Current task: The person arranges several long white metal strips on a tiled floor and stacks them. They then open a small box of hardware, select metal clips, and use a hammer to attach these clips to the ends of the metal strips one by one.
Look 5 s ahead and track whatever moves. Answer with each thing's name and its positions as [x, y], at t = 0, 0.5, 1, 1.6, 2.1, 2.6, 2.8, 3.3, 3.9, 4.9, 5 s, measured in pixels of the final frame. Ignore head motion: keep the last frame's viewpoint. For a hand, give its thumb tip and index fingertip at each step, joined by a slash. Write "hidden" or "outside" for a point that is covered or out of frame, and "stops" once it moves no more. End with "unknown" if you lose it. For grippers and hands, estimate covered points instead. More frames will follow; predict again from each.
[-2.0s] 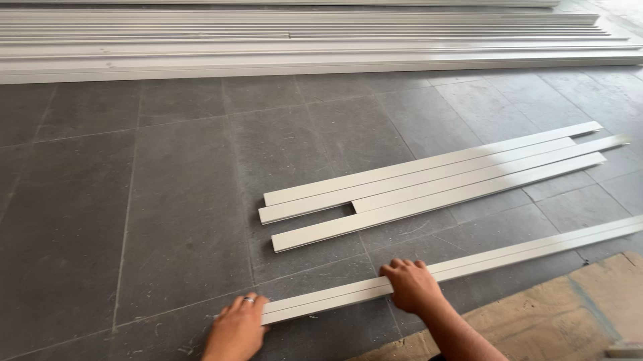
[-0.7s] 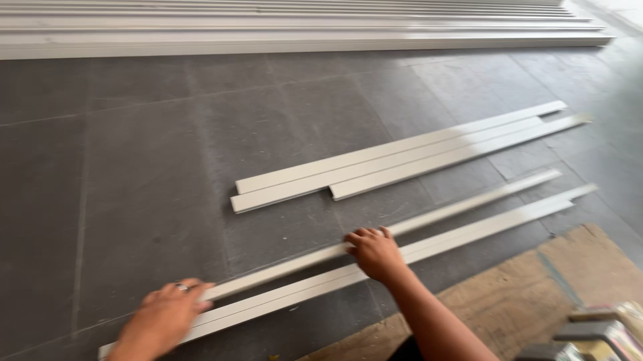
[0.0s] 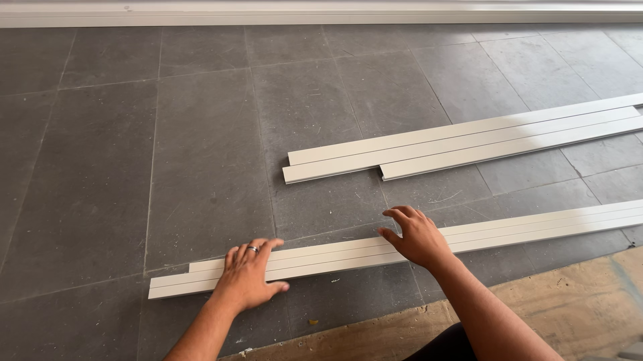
white metal strip 4: [532, 143] [532, 143] [532, 143] [530, 136] [509, 167] [464, 217] [462, 225] [397, 255] stops
white metal strip 5: [477, 139] [477, 139] [477, 139] [477, 139] [477, 139] [477, 139] [477, 139] [439, 145] [454, 179] [392, 246] [392, 246]
white metal strip 6: [487, 124] [487, 124] [487, 124] [487, 124] [487, 124] [487, 124] [487, 124] [487, 124] [487, 124] [422, 181] [395, 210]
right hand: [379, 231]/[387, 213] [380, 227]/[388, 210] [381, 226]/[390, 210] [409, 187]/[403, 164] [375, 229]/[376, 207] [376, 229]/[384, 224] [371, 227]/[381, 226] [359, 189]/[364, 162] [346, 229]/[347, 209] [365, 207]/[371, 193] [349, 233]/[350, 215]

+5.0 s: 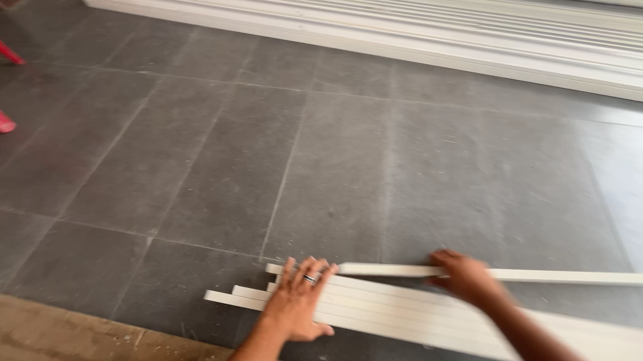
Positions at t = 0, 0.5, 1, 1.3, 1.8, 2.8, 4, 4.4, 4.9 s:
white metal strip 1: [442, 344] [434, 322] [328, 308] [267, 335] [267, 335] [268, 318] [269, 298] [286, 295] [340, 297]
white metal strip 2: [462, 338] [443, 311] [353, 304] [428, 350] [428, 350] [307, 313] [272, 289] [290, 286] [345, 289]
white metal strip 3: [477, 330] [454, 305] [429, 311] [429, 338] [429, 338] [311, 304] [275, 280] [294, 278] [353, 283]
white metal strip 4: [477, 320] [454, 295] [430, 301] [429, 328] [429, 328] [314, 295] [280, 271] [302, 270] [383, 277]
white metal strip 5: [472, 309] [444, 284] [419, 289] [418, 315] [418, 315] [310, 285] [283, 263] [308, 263] [396, 274]
white metal strip 6: [502, 275] [533, 289] [442, 286] [443, 309] [443, 309] [331, 278] [288, 255] [315, 256] [417, 275]
left hand: [330, 336]/[331, 264] [336, 325]/[350, 257] [232, 302]/[250, 237] [377, 340]/[365, 212] unknown
right hand: [429, 279]/[433, 261] [447, 344]/[439, 262] [357, 328]/[353, 257] [327, 329]/[327, 255] [426, 330]/[458, 274] [624, 319]/outside [474, 279]/[467, 262] [454, 275]/[456, 262] outside

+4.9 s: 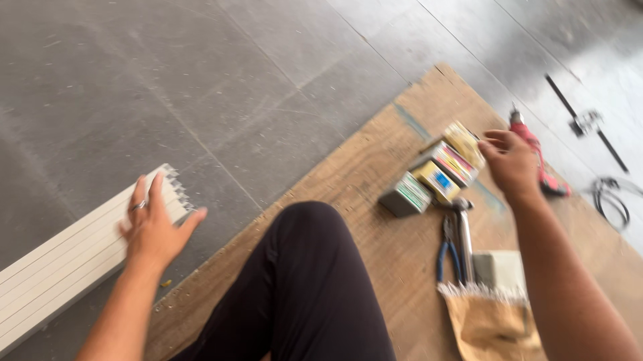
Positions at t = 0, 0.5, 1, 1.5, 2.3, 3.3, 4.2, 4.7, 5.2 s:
grey-green plastic box: [498, 273] [470, 240] [565, 199] [174, 222] [202, 178] [319, 85] [353, 75] [374, 77] [378, 60]
grey-green plastic lid: hidden hidden [515, 194] [105, 240] [109, 147] [250, 150] [259, 150] [264, 146] [260, 139]
left hand: [204, 216]/[156, 176] [227, 159]/[178, 126] [201, 211]/[157, 170] [193, 215]/[136, 168] [191, 156]/[174, 130] [285, 183]/[262, 156] [287, 181]/[267, 153] [282, 178]/[262, 150] [281, 184]/[256, 146]
right hand: [478, 144]/[484, 134] [453, 243]/[484, 218] [596, 169]/[570, 173] [202, 174]/[222, 194] [230, 198]/[222, 162] [334, 130]/[311, 116] [355, 119]/[327, 104] [369, 121]/[344, 102] [377, 95]/[348, 80]

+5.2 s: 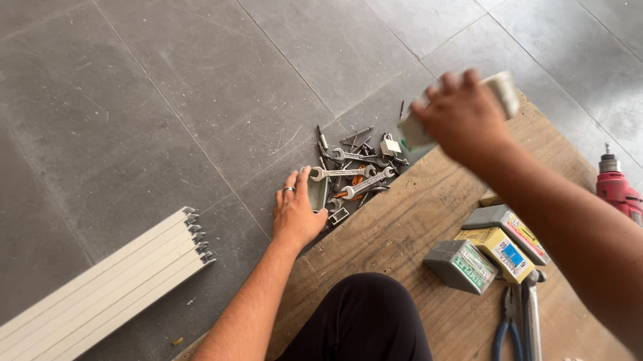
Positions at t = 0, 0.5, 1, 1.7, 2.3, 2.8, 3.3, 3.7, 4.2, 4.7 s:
grey-green plastic box: [472, 108] [426, 97] [439, 99] stops
small white metal clip: [390, 146] [390, 146] [391, 142] [319, 200] [243, 227] [260, 211] [287, 195] [306, 192] [310, 123] [310, 123]
small rectangular metal clip: [339, 216] [339, 216] [339, 216] [339, 216] [339, 216] [339, 216] [339, 216] [339, 216] [324, 210] [308, 204]
left hand: [324, 214]/[304, 168] [318, 209]/[295, 168] [314, 203]/[291, 168] [317, 207]/[308, 193] [261, 221]/[252, 210] [276, 205]/[265, 197] [298, 197]/[290, 199] [315, 196]/[301, 189] [323, 210]/[312, 184] [318, 208]/[312, 193]
right hand: [454, 135]/[421, 113] [433, 113]/[436, 74] [392, 143]/[385, 132] [322, 202]/[315, 179] [251, 220]/[254, 203] [266, 195]/[270, 196] [295, 176]/[295, 186] [347, 194]/[357, 188] [339, 210]/[347, 201] [366, 169]/[365, 158]

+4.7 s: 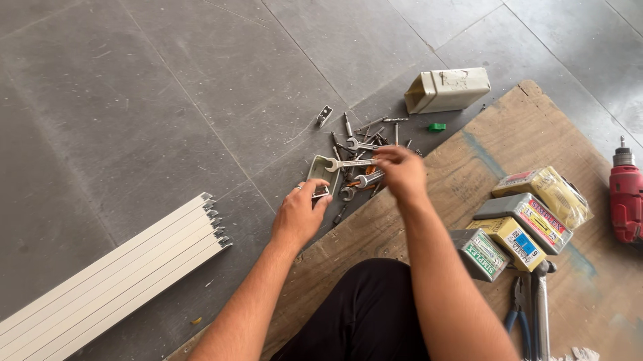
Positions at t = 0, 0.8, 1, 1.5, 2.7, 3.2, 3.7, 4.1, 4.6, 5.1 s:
grey-green plastic lid: [323, 173] [311, 146] [319, 149] [295, 154] stops
small rectangular metal clip: [320, 194] [300, 170] [303, 167] [312, 157] [216, 255] [212, 250] [198, 247] [184, 248] [214, 247] [221, 239]
silver open-end wrench: [354, 163] [339, 157] [387, 126] [407, 133] stops
ball-peen hammer: [541, 311] [541, 311] [541, 311] [541, 311] [541, 311] [541, 311] [541, 311] [455, 267] [312, 192] [261, 235]
left hand: [329, 198]/[323, 184] [308, 175]/[299, 164] [322, 175]/[315, 162] [323, 163]/[318, 146] [240, 255]/[226, 241] [234, 241]/[224, 226] [217, 246]/[207, 229] [198, 250]/[188, 236] [226, 254]/[210, 241] [228, 246]/[215, 231]
right hand: [376, 162]/[375, 151] [358, 183]/[359, 169] [411, 135]/[411, 130] [354, 132]/[356, 129] [237, 234]/[234, 227] [214, 248]/[205, 237] [537, 243]/[564, 237] [523, 275]/[536, 289] [309, 166]/[307, 162] [245, 214]/[242, 204]

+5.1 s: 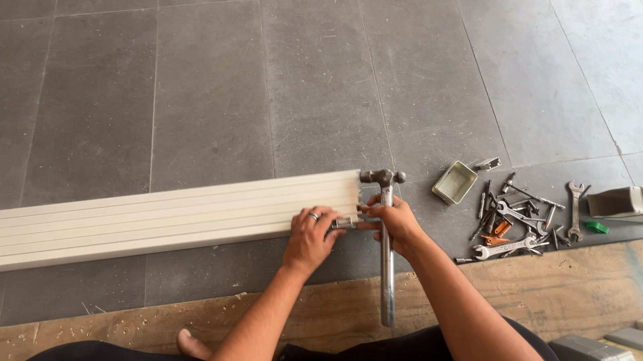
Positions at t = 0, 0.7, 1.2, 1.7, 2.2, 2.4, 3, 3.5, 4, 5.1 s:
white metal strip 1: [176, 242] [180, 236] [190, 241] stops
white metal strip 2: [176, 231] [181, 222] [183, 216] [191, 219] [191, 219] [191, 219] [191, 219] [191, 219] [191, 219] [192, 228]
small rectangular metal clip: [342, 224] [343, 220] [348, 228] [345, 221] [344, 219] [344, 219] [344, 220] [349, 219] [347, 211] [341, 207]
ball-peen hammer: [387, 236] [390, 241] [390, 236] [423, 216] [403, 207] [403, 207] [401, 207] [399, 225] [406, 207] [404, 211]
left hand: [344, 232]/[340, 214] [342, 232]/[339, 214] [349, 236]/[343, 218] [349, 230]/[342, 213] [345, 229]/[339, 213] [345, 230]/[338, 214] [344, 231]/[340, 216] [351, 229]/[346, 214] [351, 221]/[341, 206] [341, 218]/[335, 203]
right hand: [371, 212]/[370, 203] [370, 215]/[368, 203] [369, 214]/[364, 199] [397, 200]/[410, 194] [384, 206]/[394, 184] [385, 206]/[394, 183] [383, 204]/[394, 193] [387, 225]/[394, 219] [395, 189]/[397, 203] [380, 205]/[388, 195]

